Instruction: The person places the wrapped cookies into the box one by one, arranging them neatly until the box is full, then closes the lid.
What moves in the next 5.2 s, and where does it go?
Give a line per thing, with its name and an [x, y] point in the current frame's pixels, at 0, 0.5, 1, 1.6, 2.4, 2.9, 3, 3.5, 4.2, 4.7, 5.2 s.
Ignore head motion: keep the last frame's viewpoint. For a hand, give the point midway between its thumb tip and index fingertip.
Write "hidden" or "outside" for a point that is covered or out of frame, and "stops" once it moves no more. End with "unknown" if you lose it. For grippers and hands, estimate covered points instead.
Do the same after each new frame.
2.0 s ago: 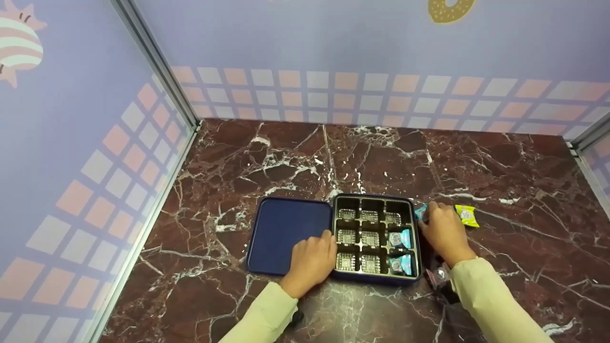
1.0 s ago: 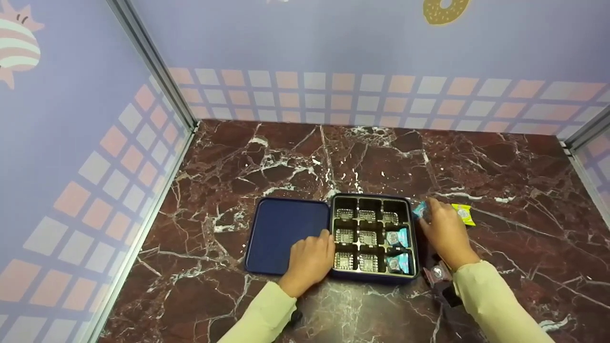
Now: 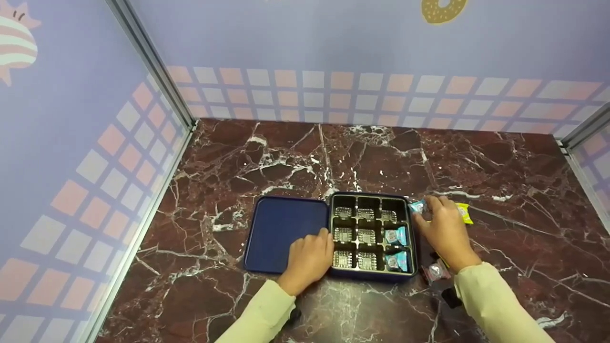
blue wrapped cookie: [418, 207] [413, 204] [404, 206] [393, 207] [390, 214] stops
right hand: [416, 203] [409, 198] [401, 202] [390, 202] [393, 207] [396, 205] [397, 205] [399, 205] [405, 206] [412, 208] [423, 216]

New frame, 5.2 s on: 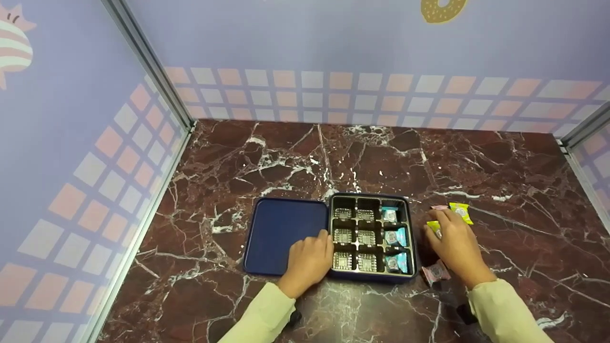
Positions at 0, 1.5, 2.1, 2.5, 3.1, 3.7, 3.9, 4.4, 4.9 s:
yellow wrapped cookie: [437, 228] [437, 227] [437, 226] [437, 225] [433, 223] [428, 221] [424, 220] [418, 221] [410, 222]
right hand: [423, 216] [437, 228] [436, 227] [436, 224] [431, 222] [427, 219] [423, 219] [415, 219] [407, 220]

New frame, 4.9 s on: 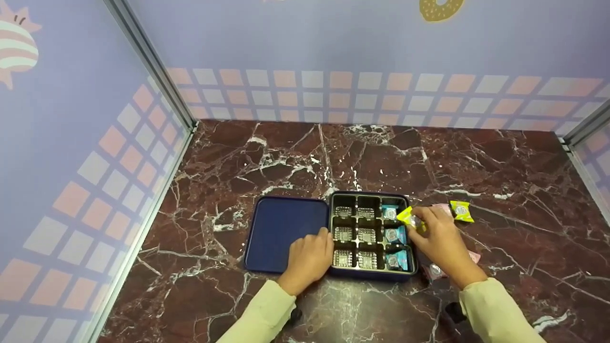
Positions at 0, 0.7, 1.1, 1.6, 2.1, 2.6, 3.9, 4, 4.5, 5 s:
yellow wrapped cookie: [410, 219] [394, 220] [387, 223] [376, 226] [367, 229] stops
right hand: [407, 217] [393, 220] [385, 221] [373, 223] [364, 225] [363, 226] [373, 227] [372, 228] [372, 237] [377, 225]

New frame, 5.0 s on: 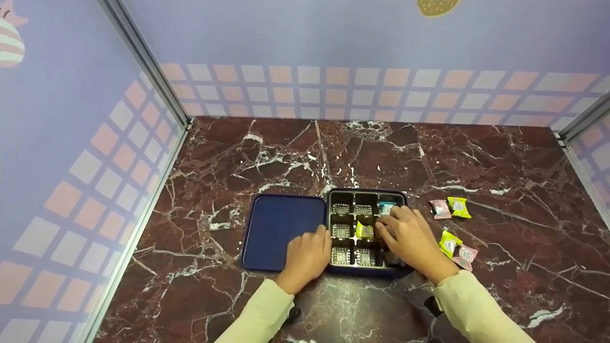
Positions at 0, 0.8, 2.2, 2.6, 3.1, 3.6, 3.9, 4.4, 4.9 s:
yellow wrapped cookie: [449, 244] [449, 244] [449, 244] [447, 241] [447, 241] [448, 241] [448, 237] [445, 229] [436, 223]
right hand: [375, 222] [388, 217] [432, 231] [440, 237] [442, 240] [443, 239] [443, 236] [440, 226] [432, 219]

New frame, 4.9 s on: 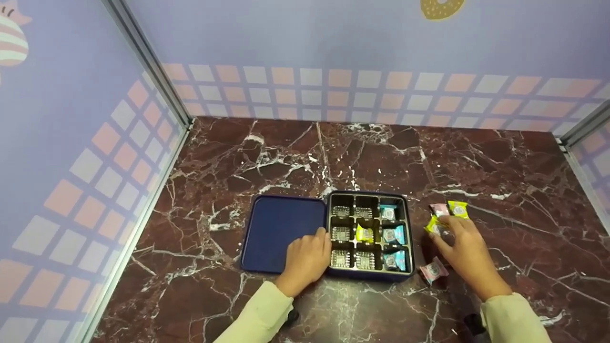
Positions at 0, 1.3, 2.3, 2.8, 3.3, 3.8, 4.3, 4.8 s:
yellow wrapped cookie: [437, 228] [410, 212] [385, 208] [375, 207] [368, 207] [364, 211] stops
right hand: [433, 224] [405, 210] [381, 205] [370, 205] [365, 204] [362, 205] [370, 204] [382, 205]

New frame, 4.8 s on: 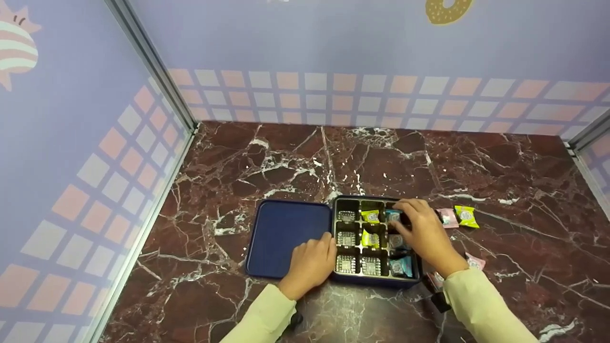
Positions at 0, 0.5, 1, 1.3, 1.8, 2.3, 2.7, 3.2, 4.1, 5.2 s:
yellow wrapped cookie: [466, 216] [466, 216] [466, 216] [466, 216] [466, 216] [466, 216] [465, 214] [464, 218] [465, 232] [467, 233]
right hand: [388, 210] [401, 213] [411, 214] [416, 214] [429, 215] [440, 219] [445, 221] [449, 224] [465, 228] [466, 230]

